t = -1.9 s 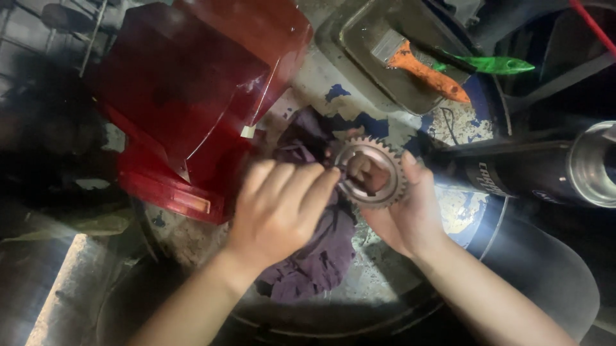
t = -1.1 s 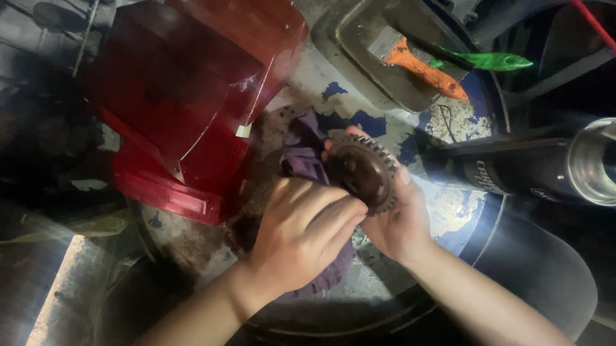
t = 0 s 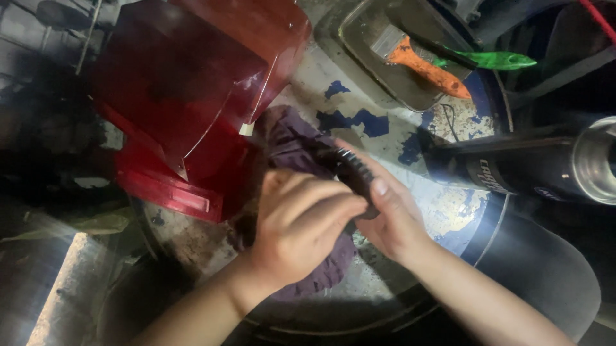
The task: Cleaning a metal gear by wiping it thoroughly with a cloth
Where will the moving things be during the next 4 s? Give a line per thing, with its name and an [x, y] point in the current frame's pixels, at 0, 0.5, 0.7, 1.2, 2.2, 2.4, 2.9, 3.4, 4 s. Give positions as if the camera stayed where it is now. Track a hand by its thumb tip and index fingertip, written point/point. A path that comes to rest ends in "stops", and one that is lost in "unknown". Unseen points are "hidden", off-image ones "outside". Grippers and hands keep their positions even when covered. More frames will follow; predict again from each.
metal ring gear: [354, 181] [371, 164] [370, 167] [366, 172] [364, 173] [369, 172] [368, 173] [375, 165] [363, 175]
purple cloth rag: [306, 207] [307, 220] [308, 220] [304, 212] [304, 213] [308, 213] [308, 222] stops
left hand: [356, 200]/[363, 202] [330, 185]/[342, 178] [324, 178]/[335, 171] [346, 201]/[361, 194] [345, 208]/[366, 198] [353, 220]/[371, 197] [315, 179]/[336, 166] [333, 191]/[353, 184] [314, 176]/[332, 166]
right hand: [374, 183]/[337, 146] [412, 146]/[351, 130] [407, 151]/[347, 133] [401, 159]/[346, 144] [402, 162]/[344, 141] [408, 160]/[345, 138] [401, 157]/[342, 151] [414, 149]/[352, 134] [394, 157]/[335, 155]

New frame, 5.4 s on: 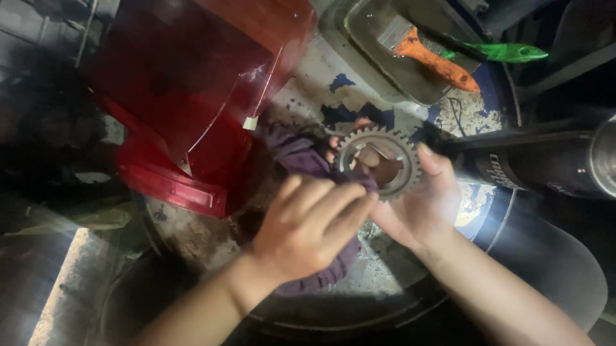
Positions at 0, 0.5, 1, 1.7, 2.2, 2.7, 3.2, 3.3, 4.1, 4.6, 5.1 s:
metal ring gear: [377, 163] [386, 158] [385, 160] [380, 161] [377, 162] [357, 185] [383, 163] [389, 159] [383, 162] [391, 159] [391, 160]
left hand: [359, 213]/[371, 194] [345, 195]/[355, 182] [340, 185]/[355, 175] [344, 192]/[355, 182] [342, 190]/[355, 183] [349, 190]/[355, 197] [350, 201]/[365, 199] [336, 196]/[346, 186] [338, 185]/[356, 181] [343, 187]/[349, 178] [344, 183]/[333, 173]
right hand: [423, 146]/[359, 130] [431, 143]/[368, 120] [430, 145]/[371, 124] [418, 145]/[361, 127] [415, 144]/[360, 129] [374, 183]/[337, 152] [426, 147]/[363, 128] [436, 140]/[368, 125] [429, 140]/[360, 135] [440, 154]/[404, 108] [451, 144]/[410, 120]

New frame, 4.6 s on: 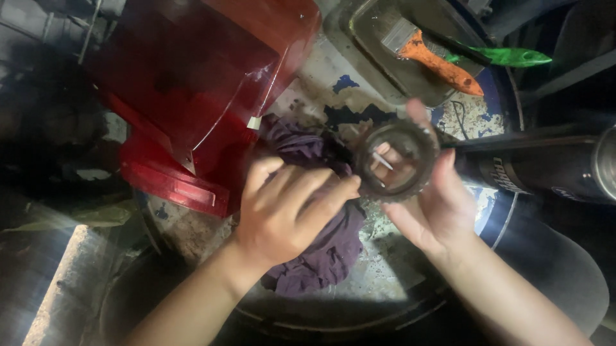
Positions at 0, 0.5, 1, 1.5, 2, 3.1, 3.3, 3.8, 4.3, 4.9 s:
metal ring gear: [396, 161] [395, 161] [367, 164] [358, 162] [369, 159] [398, 138] [397, 143] [388, 153] [382, 160] [375, 158]
thin metal pick tool: [382, 161] [384, 161] hidden hidden hidden [385, 126] [385, 127] [373, 153] [377, 150] [370, 155]
left hand: [347, 188]/[354, 178] [348, 184]/[338, 173] [335, 165]/[330, 157] [327, 162]/[326, 153] [320, 159]/[316, 138] [341, 172]/[340, 166] [341, 172]/[341, 162] [341, 182]/[353, 168] [342, 185]/[324, 169] [342, 191]/[321, 178]
right hand: [445, 156]/[409, 110] [456, 146]/[415, 122] [405, 159]/[393, 160] [394, 161]/[387, 173] [407, 145]/[352, 149] [453, 149]/[392, 122] [445, 165]/[396, 127] [413, 197]/[406, 104] [396, 208]/[404, 120] [396, 204]/[392, 113]

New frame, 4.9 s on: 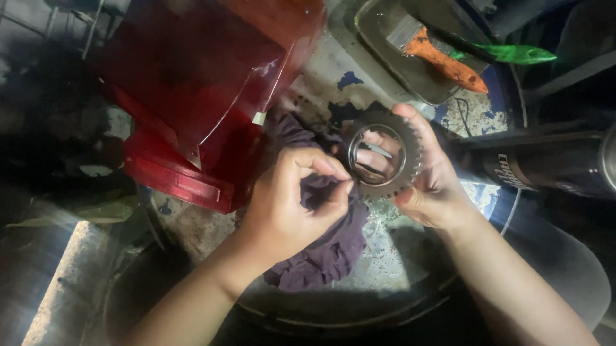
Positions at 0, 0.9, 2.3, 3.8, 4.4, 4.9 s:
metal ring gear: [381, 154] [361, 180] [396, 155] [382, 158] [376, 147] [377, 149]
thin metal pick tool: [376, 150] hidden hidden [372, 172] [371, 154] [373, 156]
left hand: [348, 186]/[329, 172] [344, 184]/[289, 180] [362, 193]/[366, 178] [350, 179]/[348, 176] [325, 150]/[323, 150] [329, 154]/[329, 154]
right hand: [402, 198]/[397, 109] [358, 226]/[358, 145] [429, 198]/[411, 105] [404, 203]/[400, 116] [402, 175]/[388, 106] [388, 191]/[392, 104]

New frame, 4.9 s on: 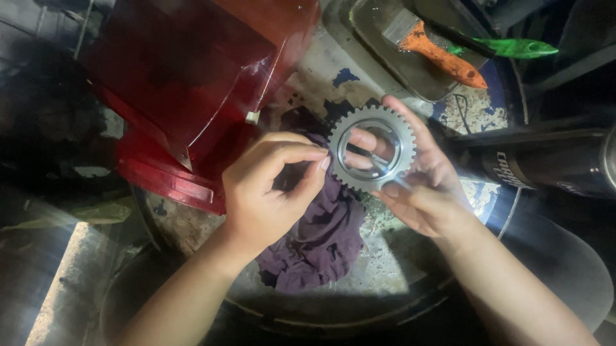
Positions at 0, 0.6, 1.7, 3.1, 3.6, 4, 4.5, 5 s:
metal ring gear: [372, 148] [371, 146] [371, 153] [358, 158] [365, 177] [361, 176] [409, 141] [385, 157]
thin metal pick tool: [368, 155] [369, 147] [392, 115] hidden hidden [355, 179] [360, 170] [366, 161]
left hand: [321, 155]/[321, 154] [320, 154]/[317, 152] [328, 167]/[319, 145] [322, 169]/[326, 160] [328, 176]/[330, 174] [328, 178]/[307, 162] [323, 164]/[309, 157] [349, 188]/[350, 185]
right hand: [384, 191]/[387, 101] [390, 182]/[389, 103] [400, 163]/[410, 143] [386, 177]/[393, 130] [408, 154]/[360, 150] [407, 153]/[352, 159] [467, 145]/[379, 115] [434, 179]/[358, 134]

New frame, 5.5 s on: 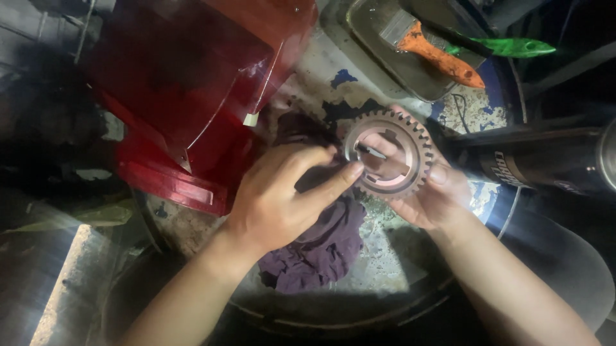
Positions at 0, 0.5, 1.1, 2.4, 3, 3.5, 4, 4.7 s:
metal ring gear: [387, 155] [366, 171] [370, 167] [372, 161] [379, 157] [350, 178] [364, 167] [372, 170]
thin metal pick tool: [372, 152] [356, 159] [365, 172] [367, 158] [373, 157] hidden hidden hidden
left hand: [343, 172]/[356, 160] [324, 164]/[328, 156] [335, 179]/[334, 177] [341, 191]/[343, 183] [345, 184]/[346, 176] [318, 160]/[323, 154] [353, 196]/[356, 188] [333, 174]/[331, 169]
right hand: [426, 176]/[390, 113] [393, 200]/[370, 135] [397, 195]/[380, 126] [384, 199]/[386, 128] [388, 194]/[393, 118] [362, 222]/[348, 150] [373, 208]/[376, 127] [405, 195]/[375, 122]

